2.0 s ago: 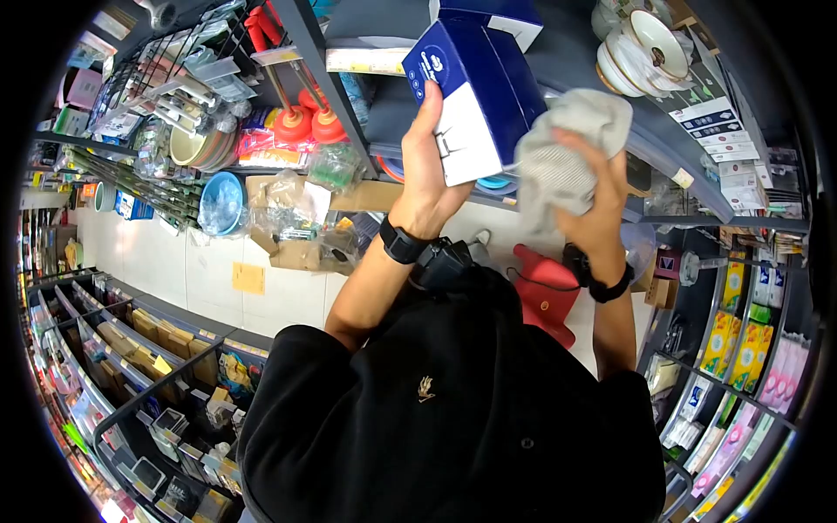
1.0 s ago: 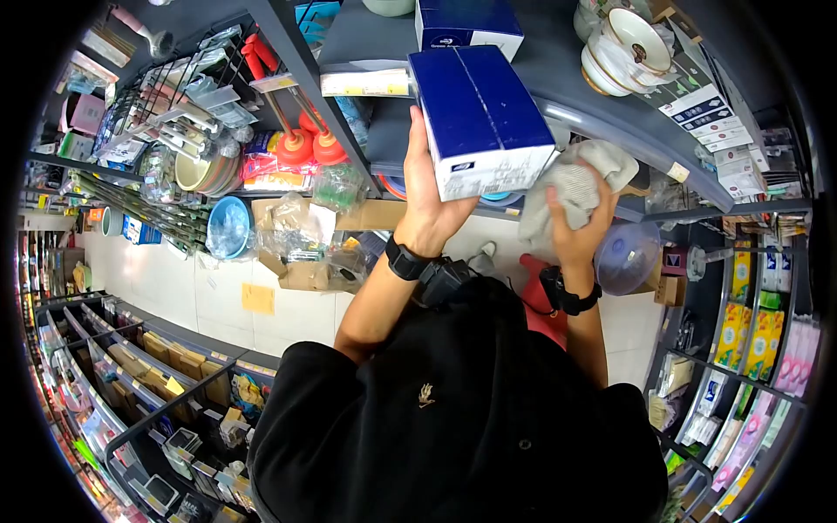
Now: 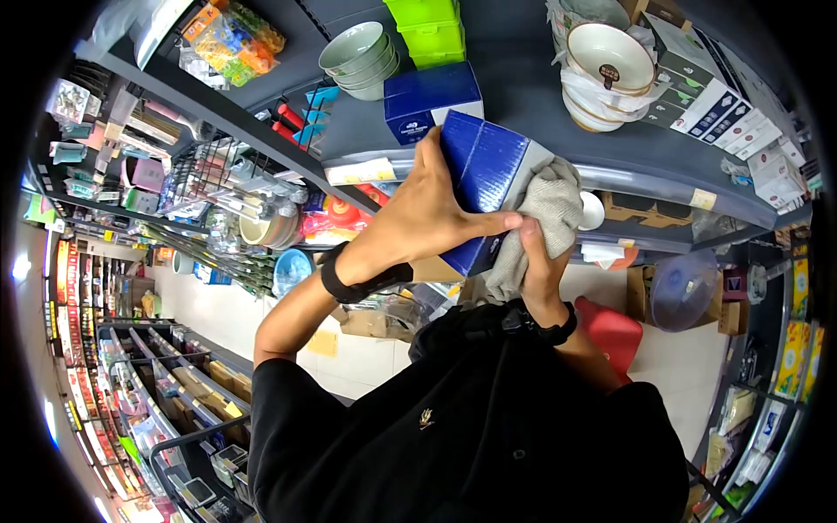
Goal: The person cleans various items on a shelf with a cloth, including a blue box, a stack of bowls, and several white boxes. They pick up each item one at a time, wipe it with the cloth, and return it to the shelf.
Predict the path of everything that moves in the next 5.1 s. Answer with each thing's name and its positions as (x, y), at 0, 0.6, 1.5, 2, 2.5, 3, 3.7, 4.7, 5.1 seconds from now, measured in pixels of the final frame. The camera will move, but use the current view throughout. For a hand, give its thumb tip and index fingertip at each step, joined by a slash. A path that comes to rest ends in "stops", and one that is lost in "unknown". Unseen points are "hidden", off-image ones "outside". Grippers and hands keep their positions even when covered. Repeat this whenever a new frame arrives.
grey cleaning cloth: (547, 216) (600, 184) (528, 40) (524, 82) (533, 110) (539, 42) (534, 153) (462, 175) (460, 178)
blue and white glassware box: (490, 183) (464, 57) (404, 73) (403, 85) (403, 91) (389, 80) (402, 88) (407, 84) (426, 78)
blue and white glassware box: (432, 99) (432, 99) (432, 99) (432, 99) (432, 99) (432, 99) (432, 99) (432, 99) (432, 118)
left hand: (517, 221)/(435, 127) (427, 87)/(447, 23) (426, 109)/(361, 71) (425, 110)/(359, 72) (423, 111)/(357, 72) (418, 112)/(354, 73) (418, 109)/(356, 72) (423, 110)/(357, 68) (427, 115)/(399, 96)
right hand: (524, 215)/(550, 180) (601, 167)/(608, 128) (483, 43)/(508, 31) (494, 74)/(501, 58) (495, 94)/(508, 67) (497, 44)/(515, 37) (524, 134)/(537, 99) (449, 150)/(488, 99) (457, 149)/(492, 106)

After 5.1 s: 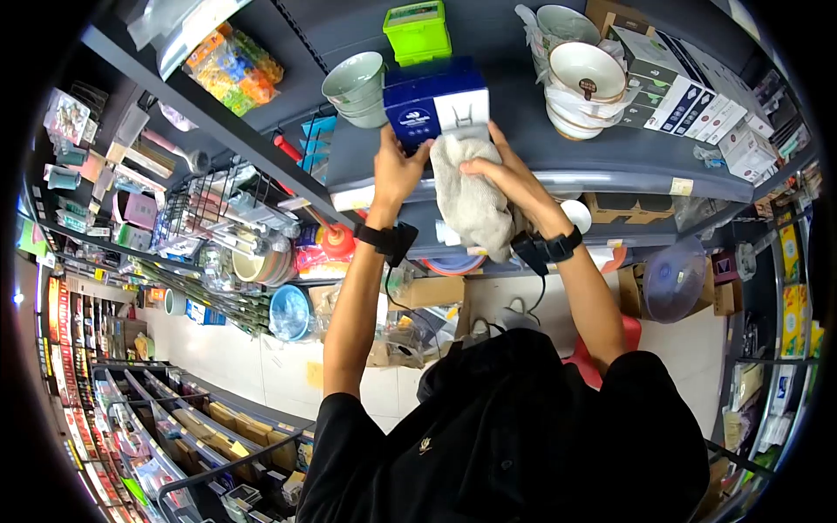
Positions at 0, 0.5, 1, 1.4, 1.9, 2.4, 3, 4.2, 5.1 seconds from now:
grey cleaning cloth: (468, 191) (503, 157) (502, 156) (500, 144) (492, 123) (515, 147) (639, 248) (667, 227) (657, 218)
blue and white glassware box: (437, 101) (499, 69) (503, 66) (500, 55) (489, 40) stops
blue and white glassware box: (437, 139) (497, 105) (492, 91) (487, 82) (483, 71) (492, 74) stops
left hand: (431, 136)/(404, 120) (475, 108)/(452, 90) (477, 96)/(463, 82) (468, 86)/(459, 77) (453, 75)/(450, 77) (444, 81)/(426, 89) (517, 88)/(502, 95) (570, 50)/(560, 54) (566, 58)/(556, 60)
right hand: (467, 163)/(488, 124) (501, 118)/(539, 103) (499, 115)/(525, 101) (491, 96)/(512, 86) (477, 70)/(487, 70) (514, 102)/(504, 98) (667, 215)/(653, 202) (683, 201)/(667, 193) (672, 190)/(649, 181)

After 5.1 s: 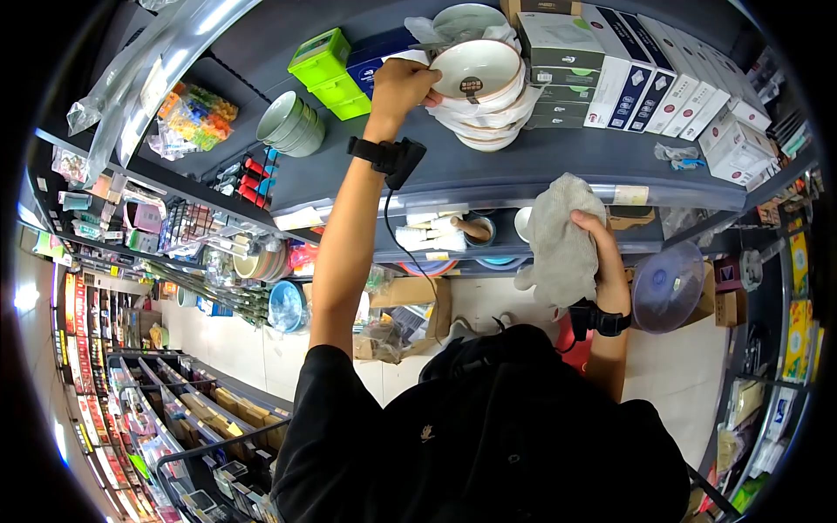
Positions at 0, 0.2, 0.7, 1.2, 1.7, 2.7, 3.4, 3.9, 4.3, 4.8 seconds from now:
grey cleaning cloth: (562, 241) (568, 223) (552, 170) (514, 187) (486, 174) (499, 195) (621, 278) (603, 287) (586, 289) (575, 285)
stack of white brown-rimmed bowls: (479, 93) (481, 95) (483, 96) (485, 97) (448, 104) (322, 132) stops
translucent wrapping sheet: (422, 31) (422, 31) (422, 31) (422, 31) (422, 31) (422, 31) (422, 31) (446, 47) (447, 26) (446, 45)
left hand: (441, 70)/(438, 72) (442, 65)/(431, 78) (427, 66)/(460, 77) (430, 64)/(467, 77) (390, 80)/(424, 83) (285, 181)/(294, 171) (474, 18)/(459, 54) (420, 33)/(441, 55) (409, 33)/(436, 60) (425, 35)/(449, 54)
right hand: (579, 208)/(563, 195) (582, 187)/(563, 177) (578, 117)/(559, 113) (538, 135)/(522, 136) (509, 118)/(489, 117) (529, 163)/(514, 154) (653, 260)/(638, 241) (617, 289)/(621, 260) (608, 265)/(591, 247) (596, 261)/(583, 244)

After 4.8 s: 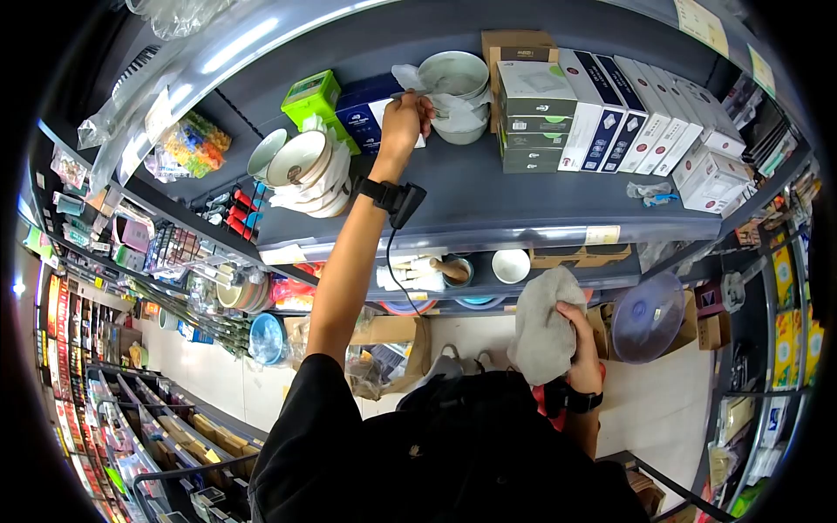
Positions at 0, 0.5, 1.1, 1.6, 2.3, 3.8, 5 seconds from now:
grey cleaning cloth: (545, 323) (554, 325) (579, 343) (582, 313) (582, 308) (585, 325) (606, 322)
white and grey box with green dot: (536, 86) (536, 86) (539, 89) (530, 99) (466, 206) (543, 284) (530, 324)
left hand: (410, 85)/(431, 104) (453, 110)/(456, 122) (537, 119)/(516, 83) (528, 114)/(503, 89) (386, 224)/(483, 184) (492, 253)/(512, 249) (515, 383)/(540, 264)
right hand: (564, 300)/(553, 284) (572, 302)/(564, 286) (604, 329)/(596, 308) (609, 292)/(595, 277) (623, 285)/(603, 270) (589, 291)/(576, 266) (608, 341)/(611, 289)

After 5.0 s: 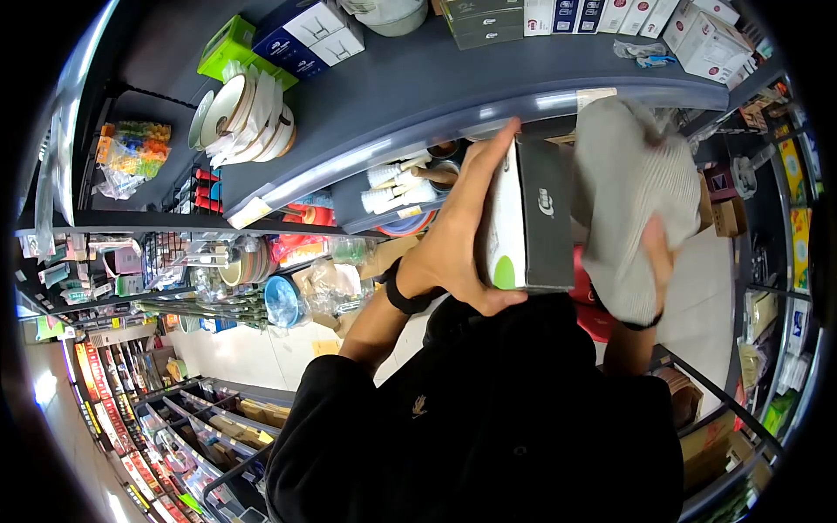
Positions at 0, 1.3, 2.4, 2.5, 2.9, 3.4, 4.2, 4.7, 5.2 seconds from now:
grey cleaning cloth: (632, 196) (586, 175) (578, 172) (572, 180) (553, 156) (579, 158) (662, 211) (661, 221) (659, 227)
white and grey box with green dot: (526, 213) (535, 206) (515, 175) (511, 183) (488, 178) (487, 127) (362, 86) (387, 76) (367, 78)
left hand: (521, 298)/(517, 125) (522, 272)/(522, 116) (498, 138)/(503, 126) (491, 145)/(502, 137) (471, 149)/(469, 135) (460, 129)/(489, 121) (328, 76)/(340, 81) (395, 101)/(352, 63) (499, 1)/outside
right hand: (640, 224)/(629, 148) (579, 197)/(593, 137) (557, 167)/(574, 119) (549, 182)/(570, 126) (542, 135)/(552, 105) (538, 168)/(588, 105) (694, 187)/(682, 172) (693, 203)/(681, 186) (688, 210)/(678, 194)

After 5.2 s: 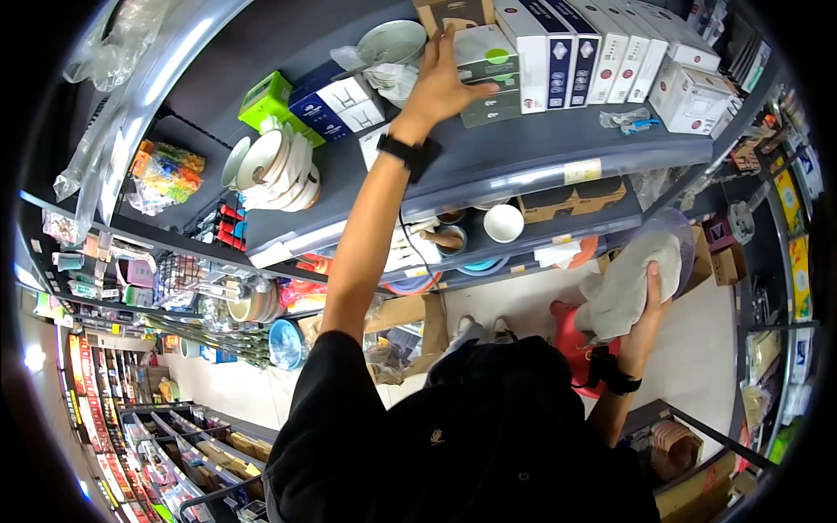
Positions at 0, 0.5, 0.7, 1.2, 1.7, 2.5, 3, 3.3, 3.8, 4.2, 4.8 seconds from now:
grey cleaning cloth: (632, 281) (633, 295) (582, 243) (472, 238) (436, 226) (373, 273) (374, 294) (377, 243) (424, 252) (422, 250) (421, 265)
white and grey box with green dot: (483, 52) (485, 78) (505, 152) (405, 239) (372, 267) (332, 237) (305, 254) (327, 275) (320, 248) (325, 260) (338, 245)
left hand: (496, 88)/(459, 36) (474, 115)/(481, 68) (485, 191)/(512, 142) (418, 230)/(408, 210) (342, 270)/(395, 237) (320, 259)/(369, 199) (294, 269)/(334, 210) (301, 263)/(347, 213) (292, 250)/(343, 202) (306, 251)/(359, 212) (317, 228)/(370, 200)
right hand: (656, 263)/(650, 250) (660, 274)/(643, 260) (622, 215)/(587, 200) (436, 242)/(461, 206) (409, 228)/(437, 200) (376, 288)/(363, 241) (374, 299)/(365, 255) (374, 258)/(365, 209) (408, 255)/(427, 215) (409, 247)/(425, 216) (407, 264)/(426, 224)

